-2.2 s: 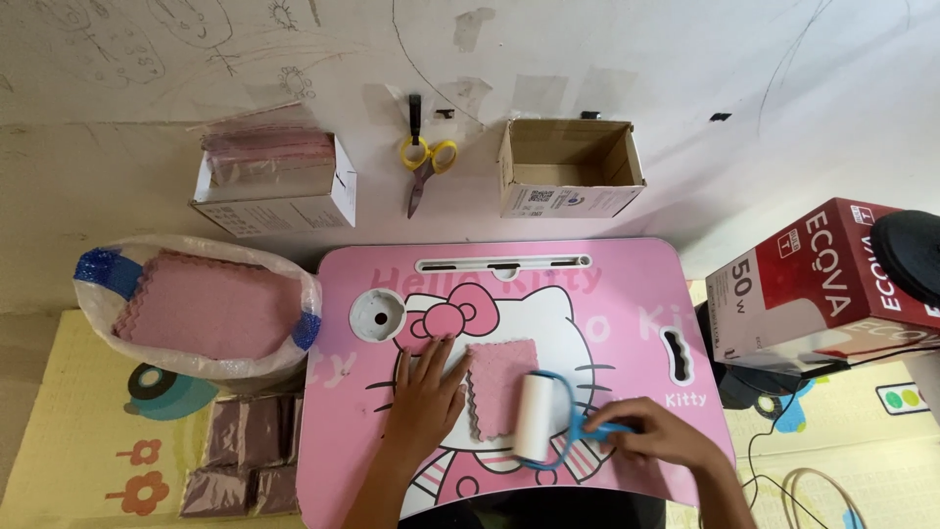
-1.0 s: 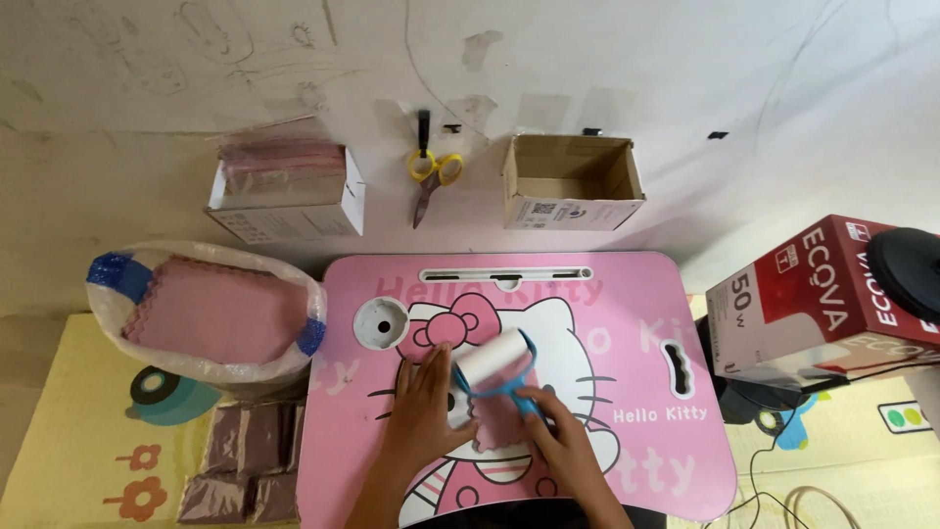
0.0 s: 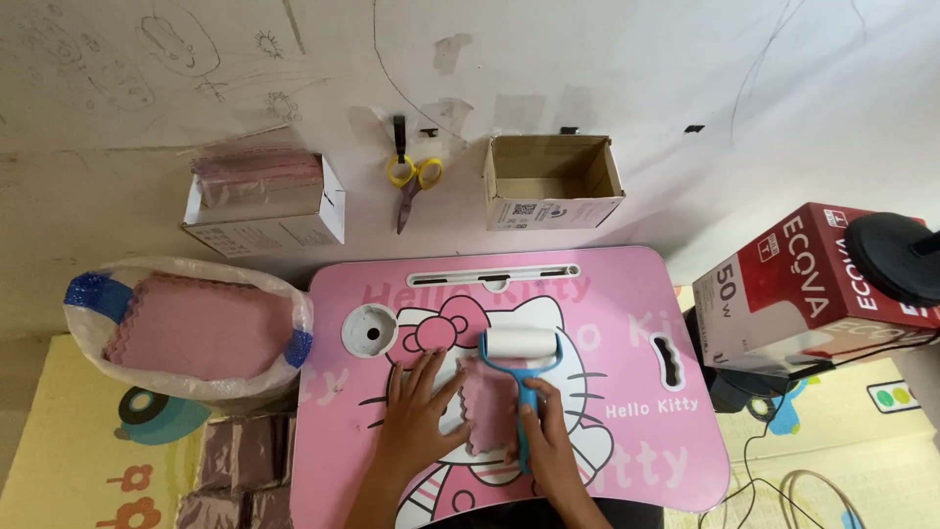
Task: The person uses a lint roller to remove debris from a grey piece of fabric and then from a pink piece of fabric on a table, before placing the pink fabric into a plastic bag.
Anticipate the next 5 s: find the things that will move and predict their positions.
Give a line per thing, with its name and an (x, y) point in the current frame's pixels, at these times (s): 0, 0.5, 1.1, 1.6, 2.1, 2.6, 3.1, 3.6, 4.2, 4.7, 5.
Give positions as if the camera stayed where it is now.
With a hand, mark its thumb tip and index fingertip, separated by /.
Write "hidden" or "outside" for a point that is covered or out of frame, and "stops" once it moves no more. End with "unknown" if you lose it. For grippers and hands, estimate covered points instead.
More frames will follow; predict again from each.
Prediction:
blue-handled lint roller: (520, 350) (534, 441) (603, 398) (613, 387) (591, 397) (490, 394) (497, 404) (484, 356) (521, 426) (475, 395) (506, 429)
pink cloth with scalloped edges: (493, 401) (493, 401) (514, 404) (524, 414) (490, 397) (478, 393) stops
left hand: (470, 422)/(465, 371) (468, 423)/(466, 368) (518, 404)/(536, 391) (525, 388)/(533, 381) (440, 420)/(454, 400) (442, 418)/(442, 381) (447, 412)/(446, 373) (450, 410)/(437, 375) (441, 408)/(438, 374) (429, 416)/(436, 375) (436, 418)/(441, 380)
right hand: (524, 409)/(524, 382) (558, 511)/(557, 485) (629, 477)/(624, 451) (637, 462)/(633, 436) (622, 470)/(616, 447) (536, 445)/(519, 425) (539, 459)/(528, 443) (504, 423)/(495, 394) (582, 473)/(562, 456) (530, 442)/(508, 423) (553, 477)/(541, 461)

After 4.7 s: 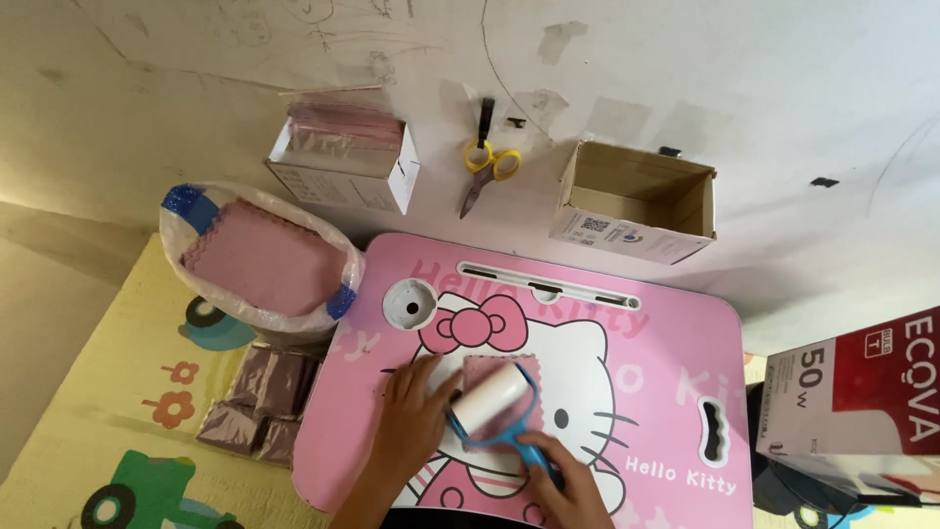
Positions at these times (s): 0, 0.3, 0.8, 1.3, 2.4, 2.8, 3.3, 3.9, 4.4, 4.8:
blue-handled lint roller: (493, 404) (515, 447) (487, 365) (512, 440) (518, 403) (524, 420) (479, 394) (502, 406) (510, 419) (517, 424)
left hand: (442, 409)/(461, 371) (448, 413)/(465, 377) (436, 406)/(443, 361) (445, 410)/(460, 380) (444, 410)/(456, 379) (442, 411)/(458, 378) (439, 411)/(457, 379) (434, 407)/(444, 362) (444, 413)/(464, 379) (442, 414)/(460, 383)
right hand: (536, 471)/(519, 444) (549, 514)/(542, 492) (511, 431)/(503, 400) (528, 515)/(530, 486) (502, 484)/(512, 448) (550, 505)/(545, 467) (532, 456)/(512, 431) (523, 482)/(518, 448) (526, 502)/(523, 469) (505, 507)/(514, 468)

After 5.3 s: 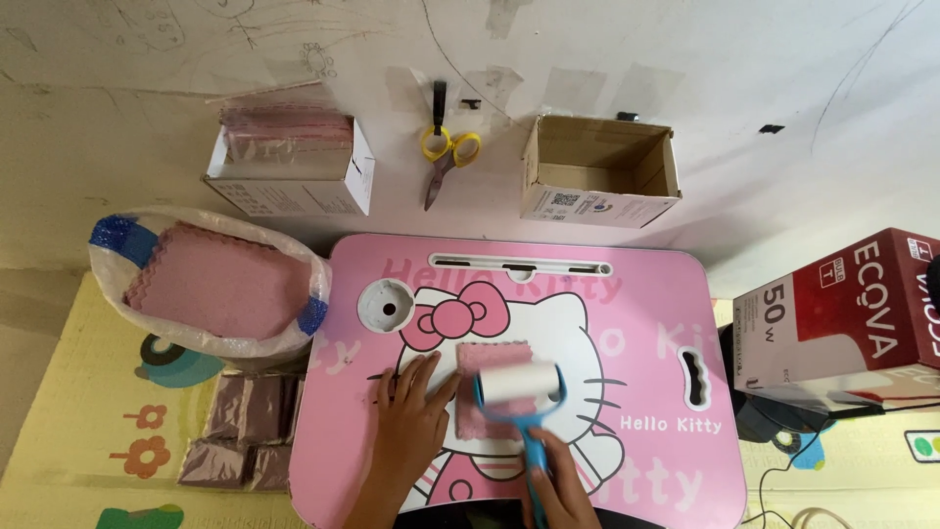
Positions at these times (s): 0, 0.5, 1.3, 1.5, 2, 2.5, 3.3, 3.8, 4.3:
blue-handled lint roller: (520, 388) (497, 379) (525, 432) (472, 421) (535, 429) (473, 420) (711, 214) (645, 124) (606, 166)
right hand: (533, 468)/(529, 432) (534, 442)/(518, 416) (594, 472)/(564, 454) (543, 436)/(511, 430) (616, 455)/(581, 444) (542, 444)/(513, 432) (752, 333)/(799, 269) (753, 168)/(704, 140) (631, 192)/(584, 188)

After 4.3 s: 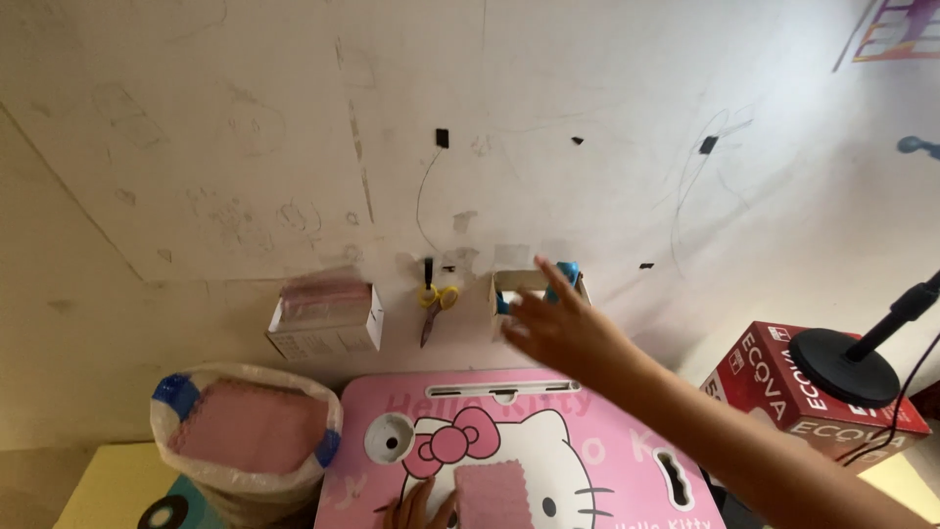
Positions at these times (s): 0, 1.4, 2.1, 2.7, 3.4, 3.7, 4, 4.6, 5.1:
left hand: (452, 512)/(458, 497) (469, 501)/(474, 487) (468, 524)/(472, 508) outside outside (453, 510)/(458, 498) (459, 502)/(468, 483) stops
right hand: (546, 326)/(515, 326) (513, 499)/(528, 448) (531, 520)/(521, 504) outside outside/(521, 527) outside outside (556, 415)/(520, 384) (561, 284)/(558, 295)

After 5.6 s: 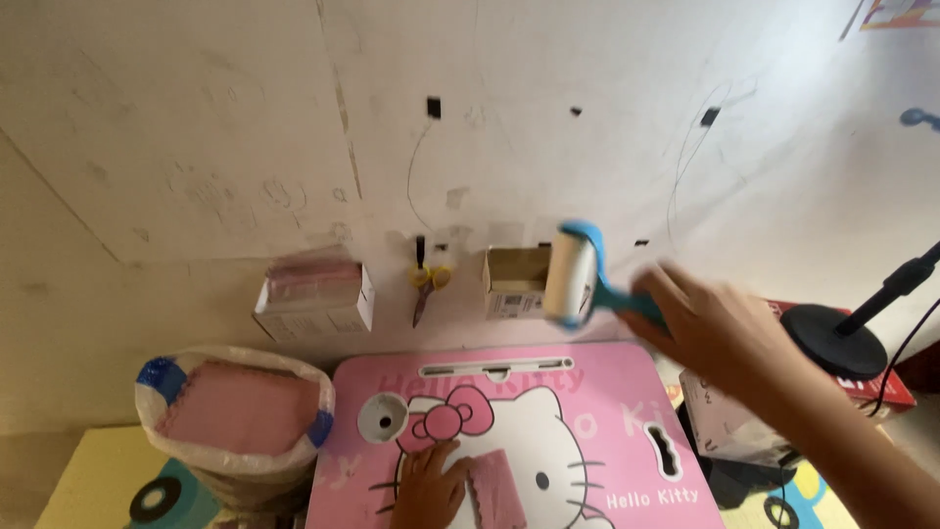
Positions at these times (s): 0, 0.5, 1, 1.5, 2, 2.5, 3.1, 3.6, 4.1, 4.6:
blue-handled lint roller: (577, 279) (541, 527) (496, 484) (524, 517) (497, 493) (486, 495) (497, 495) (522, 525) (514, 482) outside
left hand: (460, 479)/(467, 462) (452, 481)/(467, 465) (444, 483)/(466, 463) stops
right hand: (625, 321)/(645, 299) outside outside/(518, 511) outside/(554, 528) (553, 501)/(528, 491) (539, 500)/(516, 490) (552, 504)/(527, 492) outside outside/(529, 514) outside

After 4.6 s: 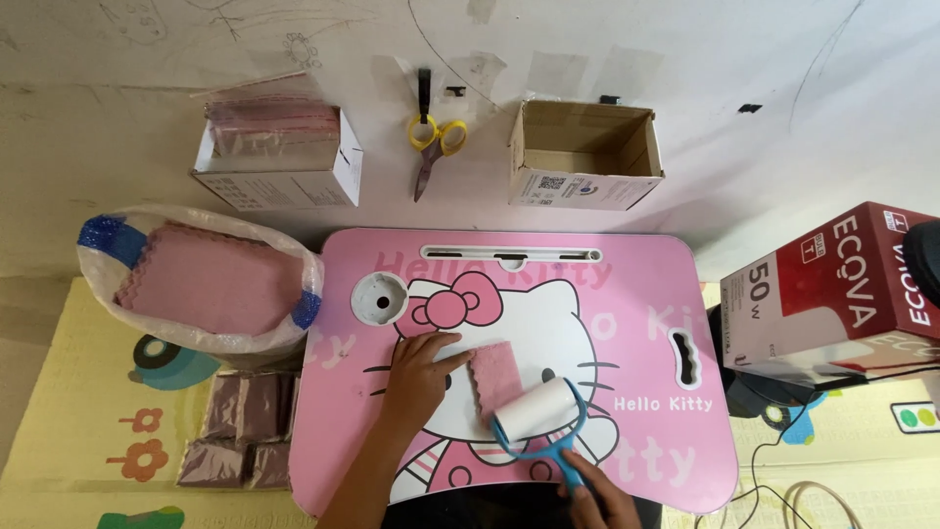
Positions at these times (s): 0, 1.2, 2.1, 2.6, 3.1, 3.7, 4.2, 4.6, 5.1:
blue-handled lint roller: (538, 416) (485, 373) (563, 436) (594, 375) (612, 374) (548, 409) (482, 366) (499, 374) (468, 364)
pink cloth with scalloped edges: (496, 381) (496, 381) (515, 384) (521, 393) (542, 365) (492, 381) (484, 385) stops
left hand: (448, 368)/(472, 353) (451, 365)/(466, 352) (488, 381)/(511, 356) (508, 386)/(519, 369) (512, 372)/(515, 360) (452, 391)/(476, 367) (429, 375)/(444, 340) (433, 376)/(455, 350) (426, 375)/(439, 336)
right hand: (578, 489)/(565, 454) (544, 403)/(520, 385) (605, 510)/(591, 481) (622, 451)/(616, 421) (636, 450)/(634, 417) (591, 481)/(578, 454) (524, 426)/(511, 400) (552, 426)/(533, 401) (530, 391)/(505, 376)

